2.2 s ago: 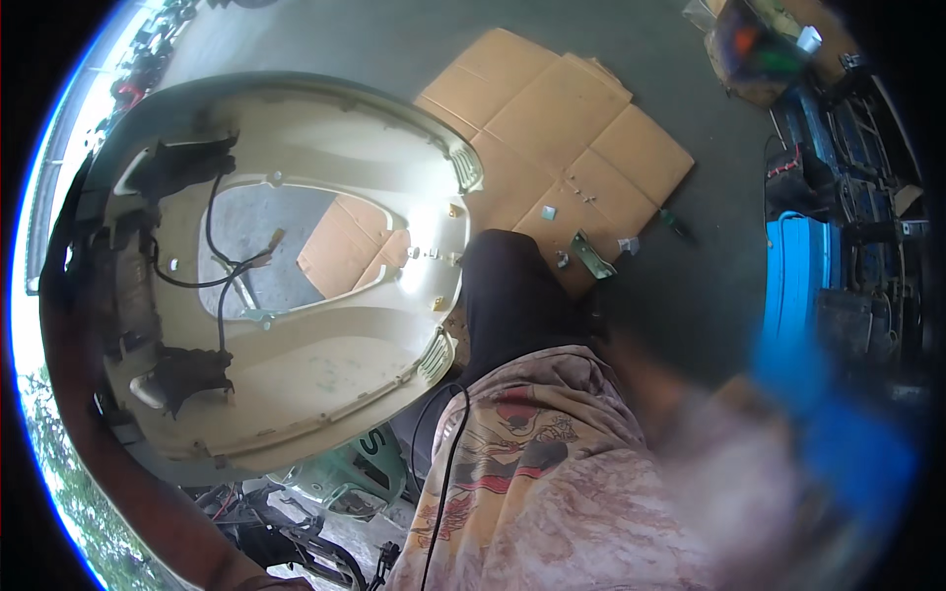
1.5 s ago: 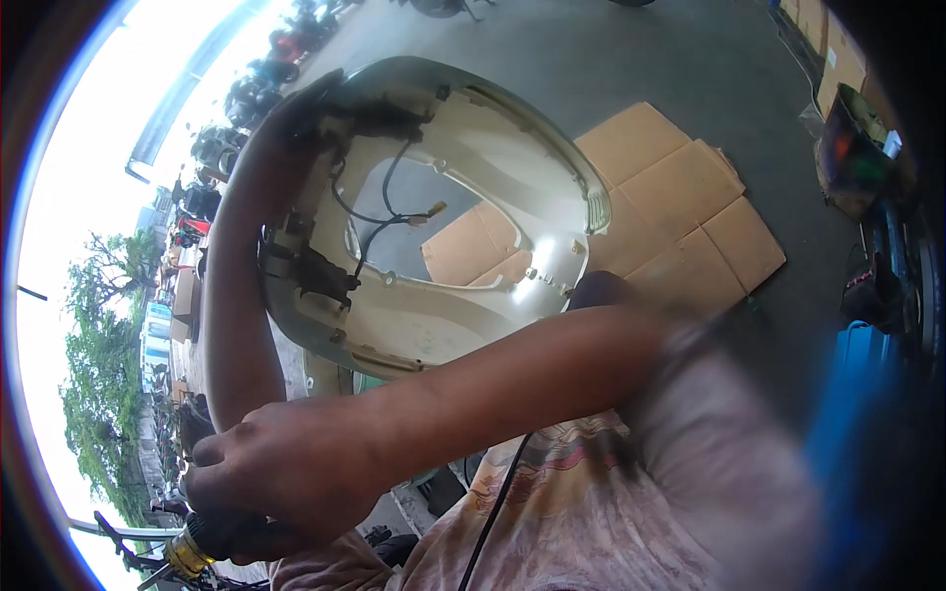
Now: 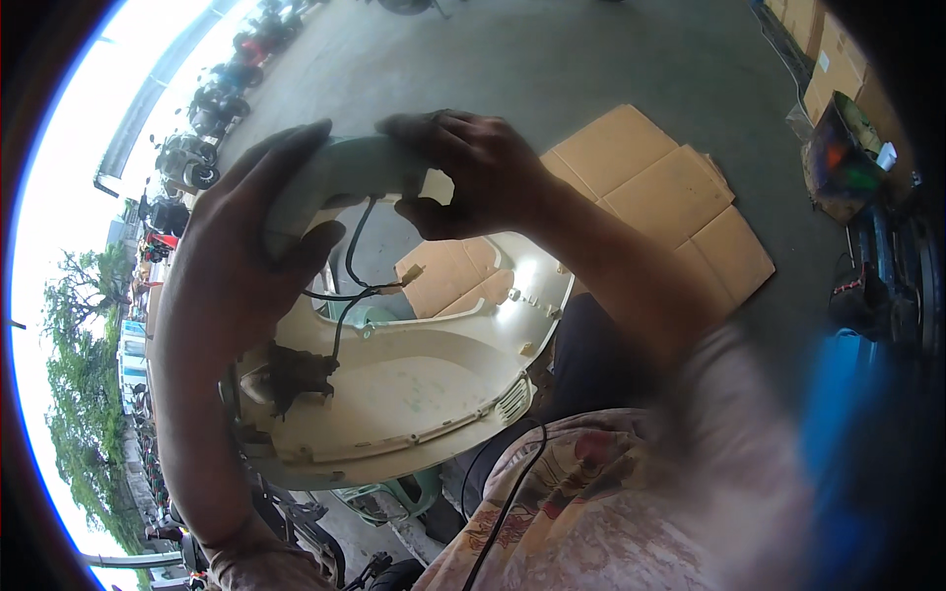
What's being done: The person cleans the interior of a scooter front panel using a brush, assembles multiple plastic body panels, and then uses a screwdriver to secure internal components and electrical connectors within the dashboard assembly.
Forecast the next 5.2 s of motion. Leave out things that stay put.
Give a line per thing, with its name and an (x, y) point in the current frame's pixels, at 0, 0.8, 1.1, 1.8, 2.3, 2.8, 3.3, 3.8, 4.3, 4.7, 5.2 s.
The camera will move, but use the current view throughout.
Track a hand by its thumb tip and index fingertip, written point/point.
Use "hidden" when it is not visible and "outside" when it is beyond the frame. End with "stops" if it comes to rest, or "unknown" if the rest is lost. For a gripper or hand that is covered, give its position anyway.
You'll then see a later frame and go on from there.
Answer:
large mint scooter body shell with red tail light: (399, 340) (435, 296) (447, 281) (405, 342) (396, 339) (398, 332) stops
long screwdriver with green and black handle: hidden (731, 309) (727, 316) (419, 560) (426, 470) (415, 539) (533, 454) (486, 477) (547, 422) (516, 465) (631, 313)
right hand: (398, 199)/(387, 133) (730, 303)/(718, 304) (767, 293)/(761, 290) (542, 211)/(419, 216) (524, 202)/(393, 199) (544, 235)/(436, 215) (491, 240)/(432, 208) (499, 269)/(427, 239) (497, 260)/(415, 229) (480, 275)/(423, 248) (635, 304)/(634, 280)

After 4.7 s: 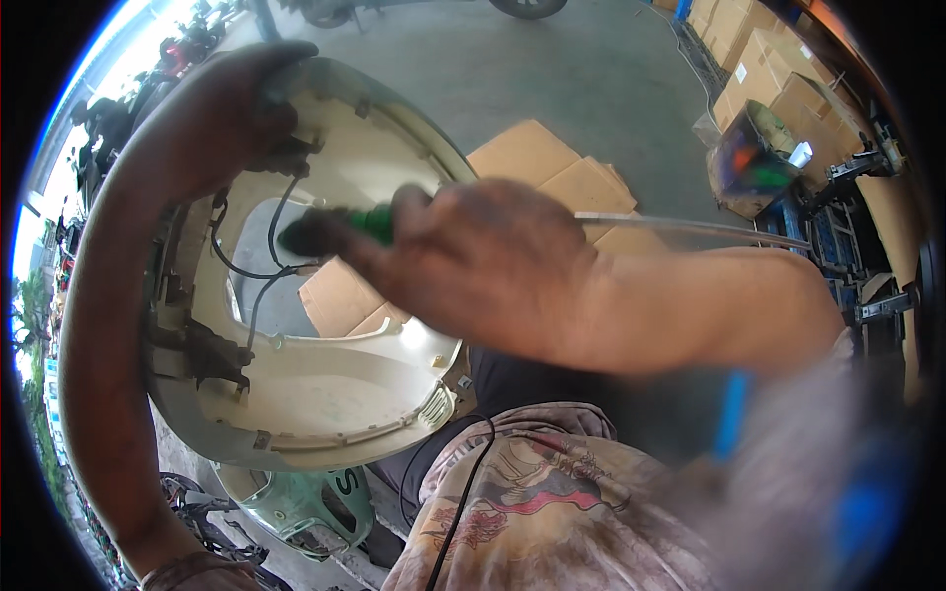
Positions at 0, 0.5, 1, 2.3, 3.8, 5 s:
large mint scooter body shell with red tail light: (318, 295) (323, 285) (364, 261) (344, 292) (309, 304) (315, 298)
long screwdriver with green and black handle: (540, 222) (556, 284) hidden (509, 348) (477, 323) (444, 351)
left hand: (282, 106)/(303, 56) (261, 125)/(286, 58) (231, 151)/(276, 66) (318, 145)/(314, 84) (280, 126)/(262, 106) (254, 135)/(240, 116)
right hand: (418, 215)/(363, 191) (550, 287)/(547, 267) (615, 322)/(622, 316) (607, 374)/(563, 323) (590, 332)/(520, 249) (511, 385)/(455, 314)

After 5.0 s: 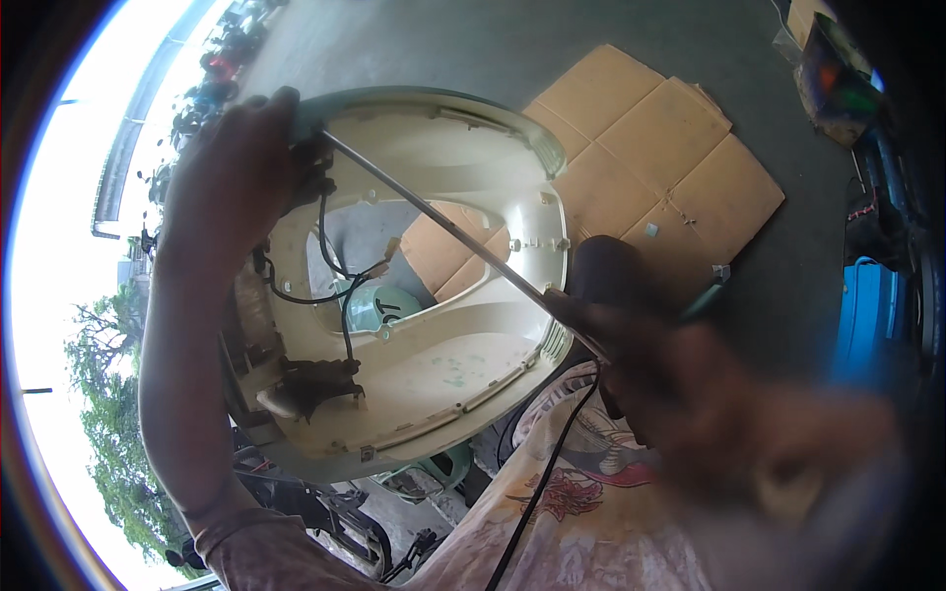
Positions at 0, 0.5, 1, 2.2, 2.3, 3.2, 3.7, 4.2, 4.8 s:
large mint scooter body shell with red tail light: (406, 318) (403, 327) (407, 321) (405, 328) (408, 332) (410, 262) (408, 237) (480, 193) (536, 155)
long screwdriver with green and black handle: (554, 307) (716, 259) (662, 256) stops
left hand: (280, 168)/(254, 155) (275, 204)/(263, 134) (261, 244)/(262, 164) (309, 255)/(266, 174) (306, 247)/(262, 169) (332, 353)/(343, 339) (319, 305)/(335, 293) (298, 238)/(328, 224) (460, 66)/(463, 87)
right hand: (620, 407)/(562, 332) (705, 268)/(713, 262) (324, 250)/(288, 154) (317, 239)/(291, 182) (313, 227)/(288, 180) (398, 79)/(395, 55) (365, 92)/(358, 41) (172, 96)/(298, 100) (693, 83)/(663, 90)

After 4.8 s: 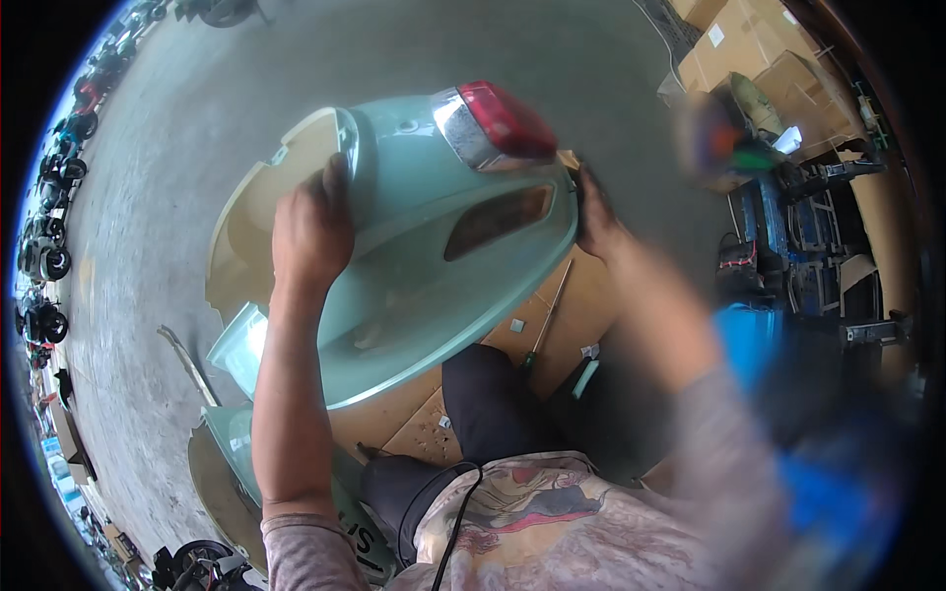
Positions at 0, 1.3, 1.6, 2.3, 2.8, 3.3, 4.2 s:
large mint scooter body shell with red tail light: (406, 244) (388, 238) (407, 191) (432, 180) (440, 160) stops
left hand: (338, 160)/(338, 182) (492, 187)/(469, 198) (519, 164)/(495, 173) (532, 154)/(514, 146) (369, 468)/(361, 457) (345, 541)/(343, 530) (368, 505)/(360, 500)
right hand: (586, 163)/(549, 168) (562, 194)/(547, 195) (575, 203)/(563, 202) (601, 219)/(595, 217) (598, 353)/(606, 345) (597, 411)/(606, 401) (659, 540)/(653, 533)

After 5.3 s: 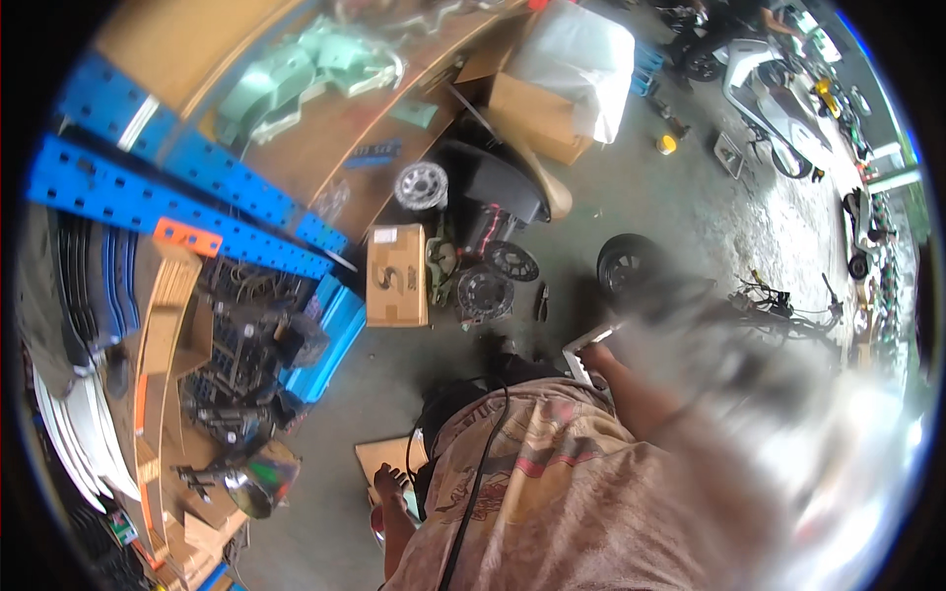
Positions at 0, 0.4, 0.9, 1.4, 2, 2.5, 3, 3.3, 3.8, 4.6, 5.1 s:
mint handlebar cover with oval opening: (310, 62) (310, 62) (310, 62) (310, 62) (310, 62) (310, 62) (307, 73) (307, 74) (301, 51) (530, 67) (595, 191)
curved chrome trim in plastic wrap: (377, 52) (377, 52) (377, 52) (377, 52) (377, 52) (367, 35) (380, 34) (380, 34) (380, 34) hidden hidden
left hand: (383, 464)/(388, 465) (334, 356)/(335, 359) (347, 263)/(347, 269) (358, 210)/(354, 211) (326, 149)/(308, 156) (328, 147)/(307, 161) (333, 142)/(308, 163) (334, 145)/(308, 164) (331, 153)/(304, 169) (317, 143)/(293, 154) (549, 203)/(571, 207)
right hand: (580, 360)/(576, 354) (586, 370)/(589, 368) (600, 328)/(600, 334) (627, 262)/(629, 257) (465, 102)/(464, 100) (353, 63)/(355, 52) (347, 71)/(338, 42) (344, 69)/(339, 47) (339, 43)/(346, 19) (541, 66)/(543, 57) (621, 238)/(629, 215)

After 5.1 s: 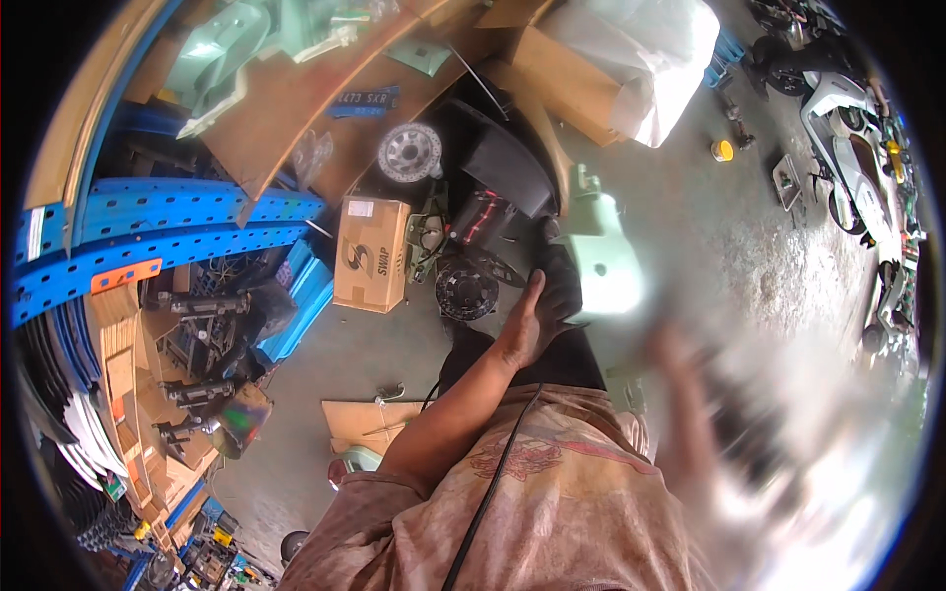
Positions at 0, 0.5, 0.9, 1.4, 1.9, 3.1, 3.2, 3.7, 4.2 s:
mint handlebar cover with oval opening: (603, 259) (462, 333) (455, 424) (508, 464) (523, 454) (562, 468) (558, 468) (536, 473) (555, 489)
mint dashboard cover with round collar: (426, 239) (426, 239) (426, 239) (431, 236) (440, 244) (343, 352) (341, 352) (348, 365) (341, 424)
left hand: (529, 269)/(565, 269) (434, 362)/(450, 357) (437, 457)/(437, 458) (497, 483)/(493, 500) (531, 476)/(518, 488) (577, 493)/(584, 475) (577, 493)/(584, 474) (562, 491)/(563, 475) (592, 503)/(588, 487)
right hand: (613, 332)/(639, 295) (495, 348)/(496, 318) (423, 264)/(433, 252) (424, 228)/(432, 211) (462, 233)/(448, 215) (327, 352)/(318, 321) (333, 350)/(317, 325) (335, 358)/(320, 341) (315, 422)/(308, 403)

